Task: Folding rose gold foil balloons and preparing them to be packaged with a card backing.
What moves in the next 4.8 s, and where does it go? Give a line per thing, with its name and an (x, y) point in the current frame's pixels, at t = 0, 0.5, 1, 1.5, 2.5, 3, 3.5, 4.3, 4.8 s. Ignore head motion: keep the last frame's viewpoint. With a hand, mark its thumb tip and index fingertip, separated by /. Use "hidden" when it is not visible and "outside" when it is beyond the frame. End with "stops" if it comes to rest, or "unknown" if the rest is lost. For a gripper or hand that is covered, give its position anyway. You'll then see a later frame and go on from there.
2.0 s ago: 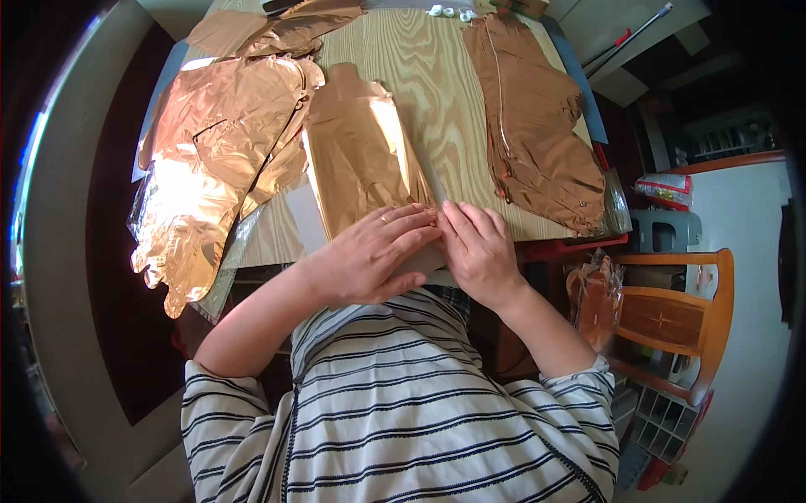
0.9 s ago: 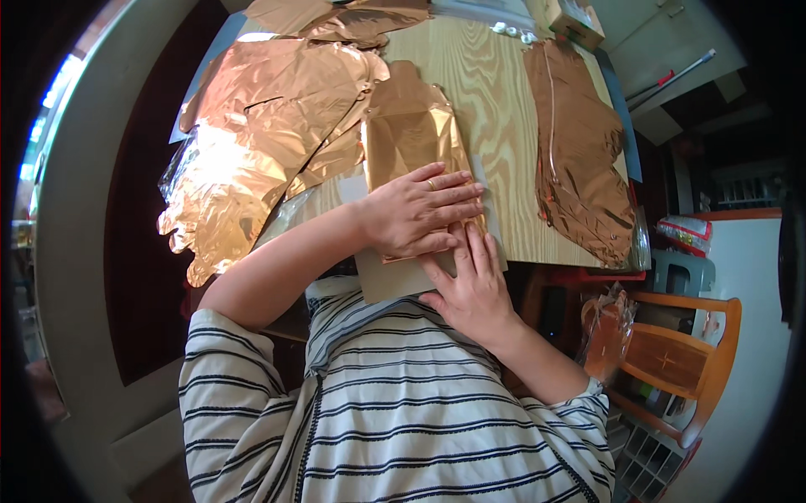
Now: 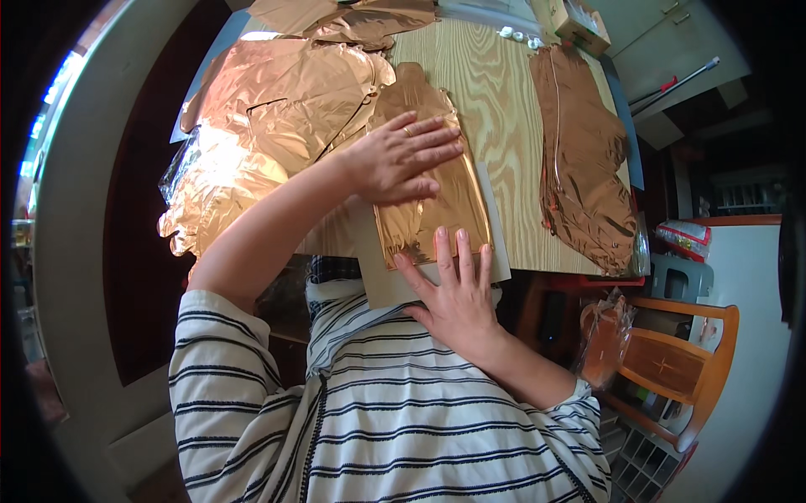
folded rose gold foil balloon: (428, 170) (423, 172) (419, 174) (420, 174) (418, 173) (413, 173) (421, 171) (451, 161) (450, 160)
white card backing: (428, 258) (428, 258) (428, 258) (428, 258) (412, 274) (426, 269) (433, 265) (439, 258) (443, 252)
left hand: (439, 191)/(460, 144) (390, 235)/(418, 199) (369, 260)/(395, 230) (362, 255)/(381, 217) (379, 268)/(392, 252) (381, 265)/(387, 256) (381, 268)/(395, 250) (390, 257)/(412, 236) (411, 192)/(417, 167)
right hand: (408, 311)/(398, 254) (408, 310)/(397, 255) (407, 312)/(393, 258) (407, 313)/(395, 257) (422, 266)/(420, 246) (476, 246)/(477, 232) (487, 243)/(490, 229) (430, 283)/(437, 225) (416, 292)/(406, 233)

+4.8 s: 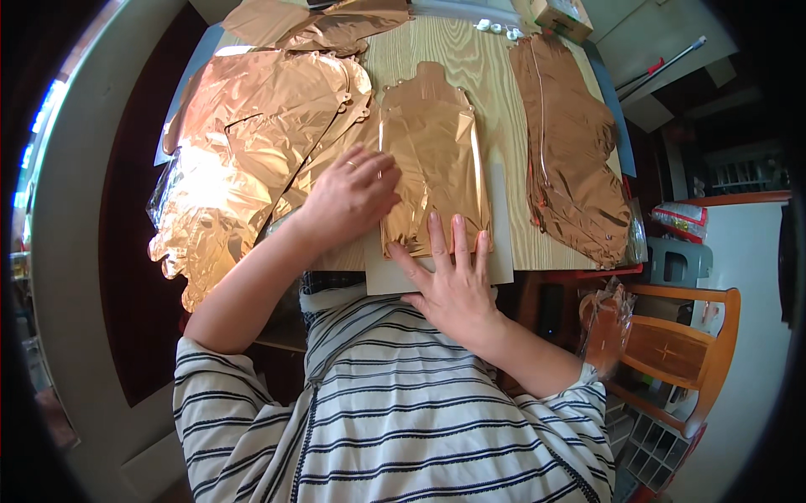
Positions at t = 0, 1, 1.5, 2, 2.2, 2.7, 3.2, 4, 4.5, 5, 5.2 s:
folded rose gold foil balloon: (432, 163) (445, 196) (441, 196) (439, 191) (438, 188) (438, 188) (455, 186) (448, 193) (443, 196) (445, 193) (449, 190)
white card backing: (431, 258) (434, 264) (435, 266) (433, 260) (434, 259) (434, 260) (415, 257) (411, 257) (437, 258) (447, 252) (452, 249)
left hand: (393, 199)/(398, 174) (359, 244)/(333, 207) (364, 244)/(358, 211) (376, 244)/(382, 222) (374, 246)/(373, 219) (386, 268)/(388, 225) (392, 281)/(399, 267) (401, 295)/(408, 278) (404, 234)/(381, 191) (407, 221)/(391, 177) (410, 206)/(392, 161)
right hand: (407, 299)/(391, 242) (431, 294)/(423, 269) (419, 302)/(409, 269) (409, 285)/(409, 255) (416, 287)/(412, 260) (417, 285)/(412, 261) (424, 278)/(420, 257) (435, 288)/(430, 269) (427, 293)/(420, 275) (429, 289)/(421, 269) (433, 283)/(425, 262)

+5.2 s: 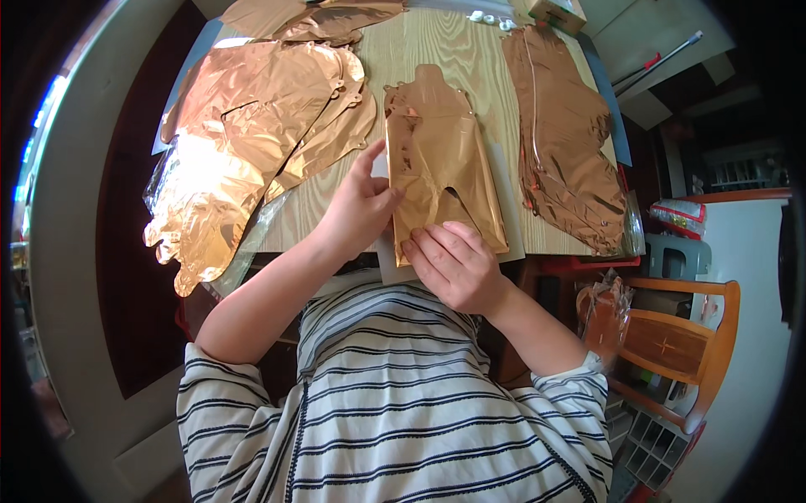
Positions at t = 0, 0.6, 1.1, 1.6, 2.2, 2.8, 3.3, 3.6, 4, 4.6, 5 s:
folded rose gold foil balloon: (440, 171) (435, 155) (433, 156) (428, 155) (432, 155) (434, 154) (438, 155) (438, 156) (437, 162) (411, 226) (430, 252)
white card backing: (441, 224) (448, 226) (448, 226) (448, 226) (448, 226) (448, 226) (448, 226) (448, 226) (450, 220) (411, 279) (429, 313)
left hand: (401, 188)/(383, 145) (385, 160)/(378, 100) (397, 222)/(407, 182) (408, 241)/(410, 182) (420, 244)/(415, 182) (404, 241)/(400, 170) (398, 210)/(396, 160) (387, 160)/(383, 130) (356, 210)/(358, 204) (372, 241)/(358, 194) (380, 257)/(366, 196)
right hand: (424, 264)/(416, 242) (427, 253)/(414, 228) (422, 259)/(416, 232) (432, 214)/(458, 161) (441, 214)/(472, 159) (414, 245)/(443, 174) (398, 293)/(396, 230) (396, 293)/(392, 231) (419, 269)/(400, 233) (454, 297)/(478, 232) (483, 255)/(492, 204)

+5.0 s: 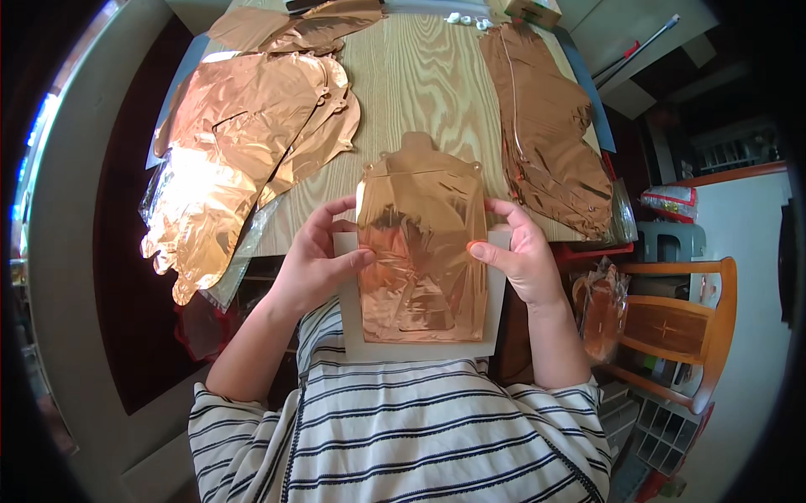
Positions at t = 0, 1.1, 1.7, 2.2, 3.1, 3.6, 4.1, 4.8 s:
folded rose gold foil balloon: (421, 245) (422, 326) (430, 241) (421, 248) (419, 247) (422, 243) (436, 232) (419, 168)
white card backing: (422, 299) (421, 339) (429, 261) (422, 257) (422, 259) (429, 253) (443, 253) (427, 189)
left hand: (372, 253)/(356, 196) (352, 289)/(348, 280) (405, 201)/(404, 184) (396, 209)/(409, 198) (395, 198)/(410, 192) (398, 193)/(395, 196) (414, 167)/(405, 165) (400, 168)/(393, 142)
right hand: (473, 245)/(478, 196) (491, 282)/(492, 273) (464, 193)/(461, 194) (493, 257)/(491, 259) (469, 289)/(466, 275) (477, 282)/(474, 265) (502, 272)/(496, 246) (464, 196)/(465, 186)

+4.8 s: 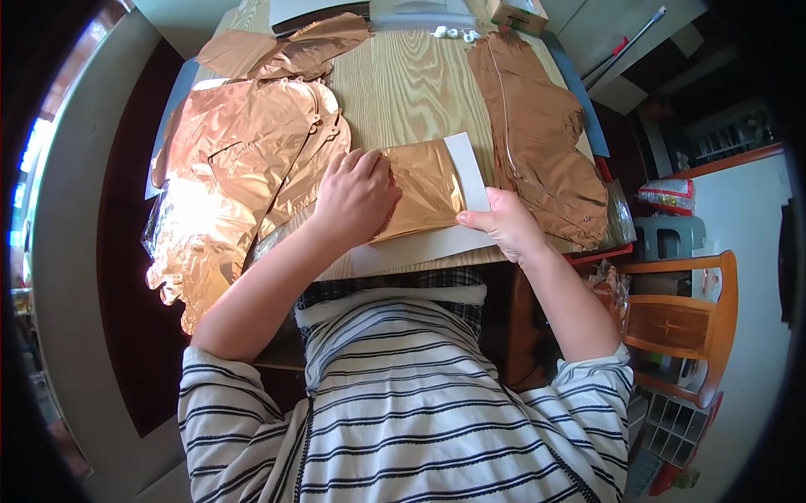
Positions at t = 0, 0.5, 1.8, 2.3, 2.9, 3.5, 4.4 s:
folded rose gold foil balloon: (413, 191) (409, 187) (416, 236) (400, 243) (399, 272) (414, 225) (391, 220)
white card backing: (422, 211) (412, 206) (420, 252) (414, 252) (520, 211) (395, 231) (385, 221)
left hand: (395, 192)/(386, 166) (394, 207)/(379, 158) (415, 228)/(413, 194) (380, 205)/(380, 196) (378, 223)/(393, 215) (408, 185)/(416, 154) (358, 236)/(338, 190)
right hand: (459, 216)/(459, 205) (375, 193)/(386, 147) (480, 289)/(466, 289) (475, 288)/(462, 282) (568, 258)/(559, 245) (471, 197)/(476, 184) (402, 208)/(409, 157)

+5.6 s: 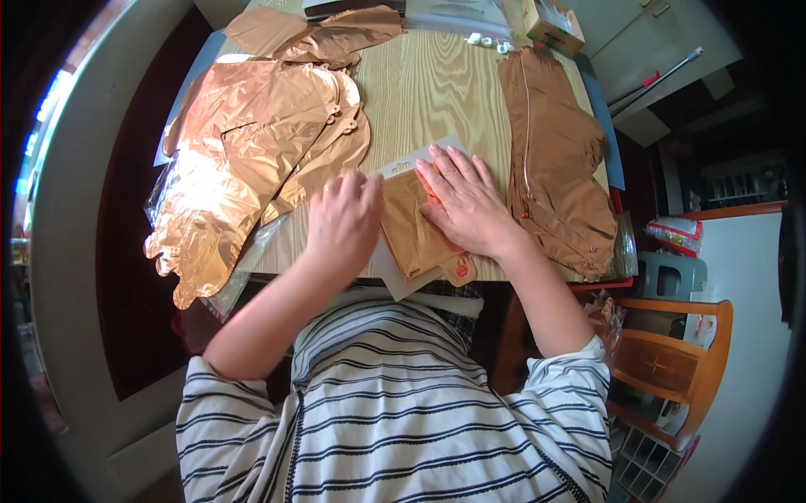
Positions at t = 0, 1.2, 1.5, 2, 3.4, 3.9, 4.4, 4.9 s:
folded rose gold foil balloon: (422, 220) (420, 213) (415, 213) (430, 215) (439, 216) (439, 196) (432, 216) (416, 217)
left hand: (379, 207)/(375, 175) (405, 266)/(409, 198) (388, 266)/(413, 236) (396, 255)/(408, 228) (389, 219)/(408, 200) (391, 212)/(408, 194) (405, 238)/(417, 217) (394, 193)/(378, 152)
right hand: (425, 207)/(424, 161) (431, 208)/(442, 159) (427, 216)/(440, 165) (458, 133)/(456, 119) (452, 291)/(449, 258) (444, 192)/(464, 178) (501, 204)/(503, 178) (425, 206)/(449, 161)

